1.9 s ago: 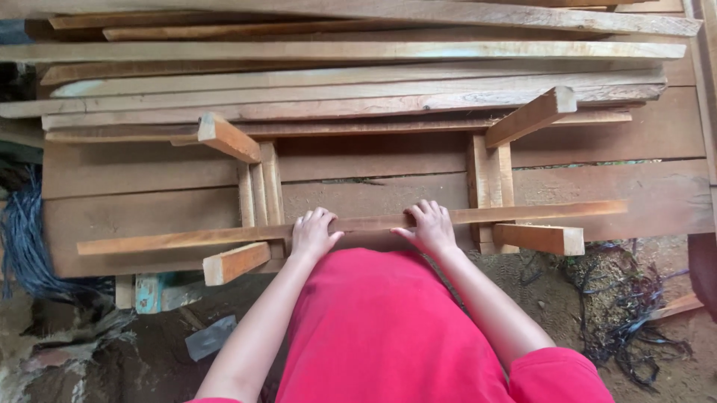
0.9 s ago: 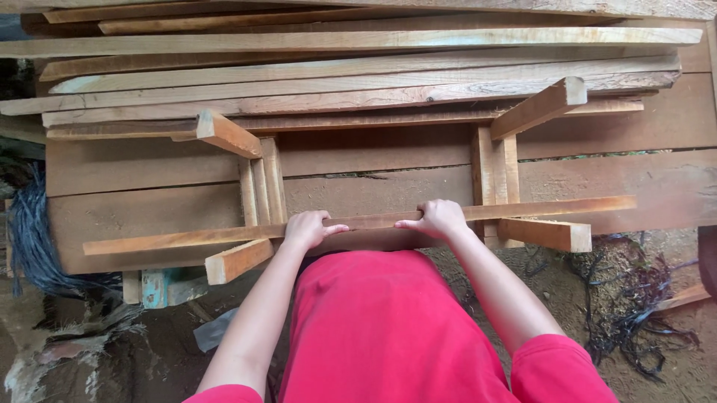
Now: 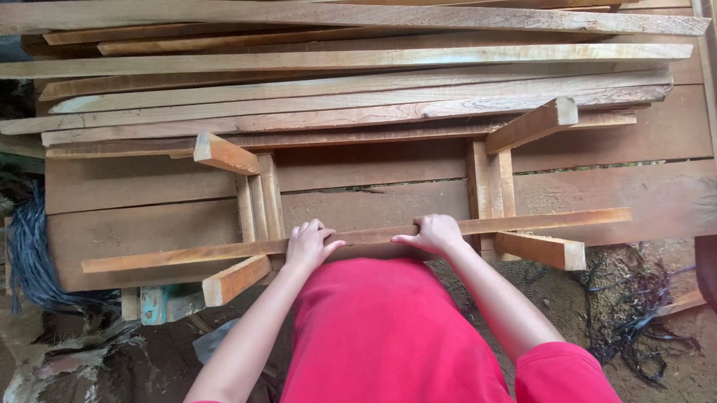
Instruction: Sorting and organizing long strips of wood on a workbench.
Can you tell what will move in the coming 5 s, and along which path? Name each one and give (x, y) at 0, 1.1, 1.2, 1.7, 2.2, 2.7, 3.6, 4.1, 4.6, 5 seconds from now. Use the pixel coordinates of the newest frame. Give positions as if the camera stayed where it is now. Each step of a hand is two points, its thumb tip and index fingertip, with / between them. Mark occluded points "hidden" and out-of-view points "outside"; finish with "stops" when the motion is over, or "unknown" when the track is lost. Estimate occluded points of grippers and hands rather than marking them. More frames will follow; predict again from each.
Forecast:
pale wood strip with dark wavy grain: (361, 115) (365, 100) (364, 84) (357, 24) (363, 28) stops
brown wood strip with a dark rough side: (347, 137) (347, 137) (347, 137) (347, 137) (353, 130) (366, 79) (361, 175) (360, 191) (367, 223) (363, 225)
left hand: (340, 244)/(332, 235) (300, 114)/(296, 91) (294, 96)/(292, 70) (314, 57)/(294, 25) (310, 137)/(312, 116) (287, 93)/(288, 61) (318, 185)/(320, 173) (331, 192)/(324, 182) (341, 237)/(328, 218) (343, 252)/(330, 225)
right hand: (395, 241)/(418, 236) (415, 99)/(417, 75) (416, 79)/(419, 53) (404, 44)/(423, 5) (403, 129)/(404, 106) (439, 78)/(438, 40) (412, 172)/(410, 155) (397, 181)/(402, 176) (404, 221)/(406, 213) (374, 228)/(389, 223)

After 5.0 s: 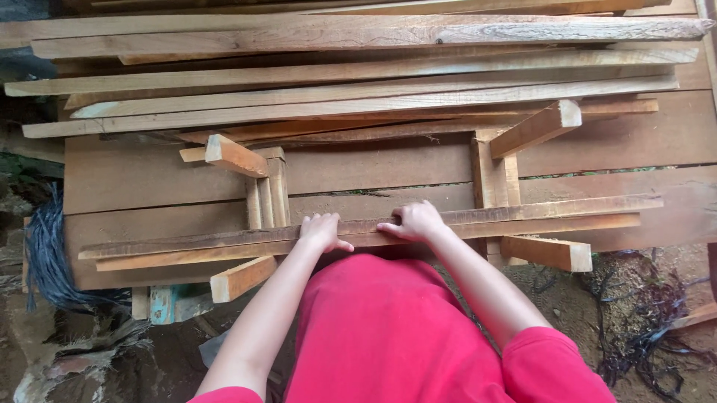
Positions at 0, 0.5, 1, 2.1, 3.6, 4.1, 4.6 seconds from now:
left hand: (350, 250)/(337, 224) (351, 248)/(337, 225) (353, 249)/(337, 223) (348, 246)/(338, 221) (347, 250)/(336, 225) (350, 249)/(344, 223) (360, 214)/(345, 209)
right hand: (380, 226)/(395, 223) (376, 228)/(396, 226) (375, 226)/(398, 225) (371, 230)/(391, 224) (365, 230)/(388, 224) (365, 231)/(389, 224) (379, 171)/(386, 166)

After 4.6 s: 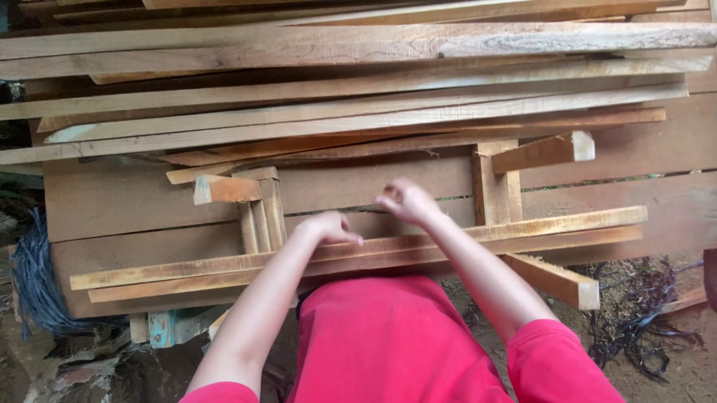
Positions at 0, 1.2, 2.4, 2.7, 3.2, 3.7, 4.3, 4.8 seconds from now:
long pale wood strip with a bluish stain: (350, 88) (389, 162) (368, 217) (372, 236) (375, 240) (372, 260) (374, 266) (377, 266)
left hand: (362, 246)/(345, 236) (332, 179)/(329, 161) (363, 254)/(340, 215) (355, 269)/(344, 229) (355, 272)/(346, 238) (352, 279)/(348, 253) (347, 281)/(348, 262) (358, 282)/(352, 261)
right hand: (380, 201)/(386, 194) (445, 178)/(468, 164) (383, 212)/(394, 208) (388, 235)/(397, 228) (393, 250)/(409, 236) (397, 270)/(397, 253) (404, 273)/(401, 257) (406, 272)/(406, 259)

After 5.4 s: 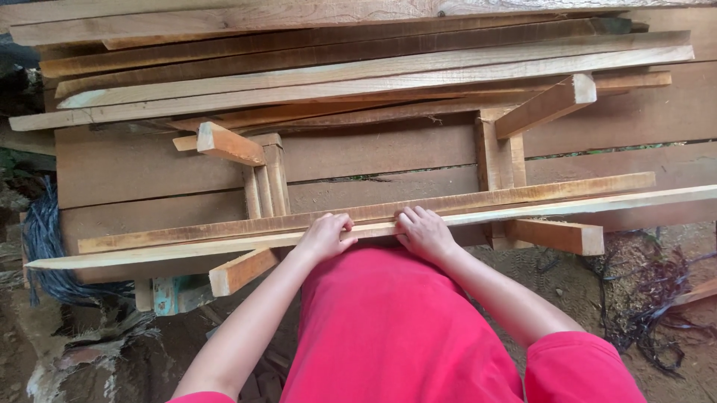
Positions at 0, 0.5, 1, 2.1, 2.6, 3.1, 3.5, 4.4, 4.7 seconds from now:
left hand: (352, 243)/(346, 233) (346, 244)/(351, 223) (349, 246)/(351, 226) (355, 246)/(353, 227) (362, 248)/(361, 224) (359, 244)/(363, 230) (365, 239)/(366, 229) (351, 246)/(351, 212) (349, 244)/(349, 210)
right hand: (400, 234)/(405, 225) (399, 234)/(392, 218) (397, 238)/(392, 221) (395, 242)/(397, 225) (398, 239)/(400, 222) (395, 242)/(396, 229) (392, 242)/(393, 230) (391, 242)/(389, 224) (390, 243)/(387, 223)

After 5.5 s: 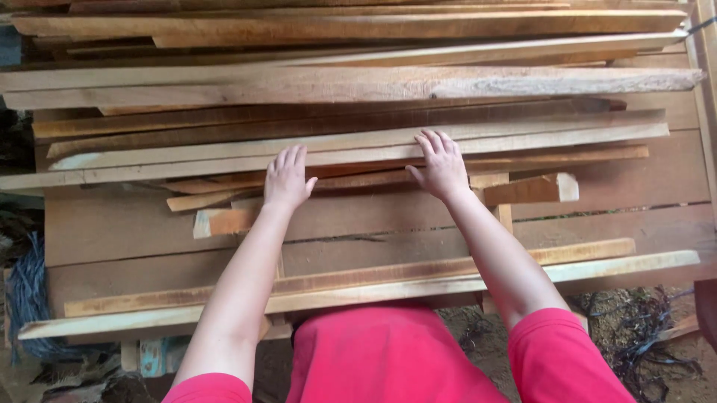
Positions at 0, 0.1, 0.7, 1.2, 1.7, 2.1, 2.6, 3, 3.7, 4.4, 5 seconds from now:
pair of long pale wood strips: (353, 149) (353, 149) (357, 160) (361, 132) (362, 65) stops
brown wood strip with a teal tip: (336, 124) (336, 124) (336, 124) (336, 124) (336, 124) (336, 124) (344, 166) (364, 155) (378, 241) stops
left hand: (313, 182)/(302, 149) (313, 179)/(301, 144) (304, 180)/(298, 149) (297, 151)/(297, 109) (318, 163)/(308, 132) (313, 160)/(293, 128) (308, 186)/(300, 166) (316, 176)/(313, 154) (359, 268)/(353, 239) (352, 255)/(345, 233) (356, 247)/(349, 231)
right hand: (410, 169)/(418, 136) (410, 169)/(416, 133) (410, 175)/(420, 136) (427, 141)/(424, 101) (399, 161)/(397, 126) (395, 154)/(401, 123) (387, 164)/(396, 142) (421, 167)/(435, 148) (404, 276)/(407, 239) (399, 250)/(403, 228) (384, 242)/(391, 221)

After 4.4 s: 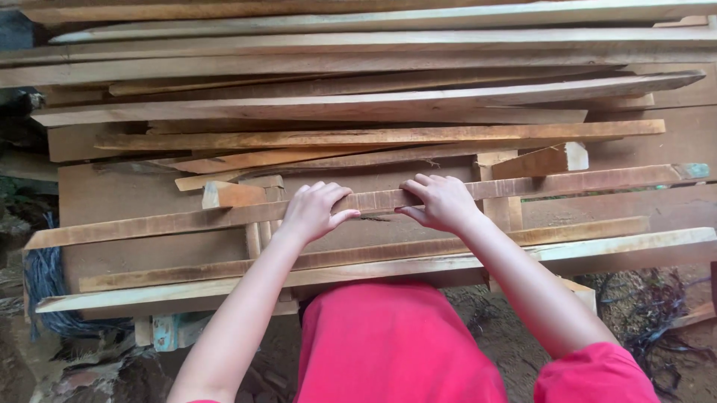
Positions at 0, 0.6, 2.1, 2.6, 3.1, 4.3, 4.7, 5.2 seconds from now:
brown wood strip with a teal tip: (375, 201) (380, 204) (386, 233) (382, 246) (381, 248) (380, 247) (379, 246) (376, 242)
left hand: (356, 214)/(349, 193) (359, 214)/(353, 199) (368, 272)/(344, 226) (365, 270)/(346, 240) (357, 260)/(344, 243) (358, 264)/(344, 252) (358, 261)/(343, 244) (358, 258)/(343, 243)
right hand: (402, 209)/(407, 187) (388, 207)/(395, 188) (382, 240)/(391, 227) (380, 245)/(387, 236) (374, 257)/(398, 250) (374, 261)/(398, 248) (373, 248)/(397, 247) (360, 246)/(383, 245)

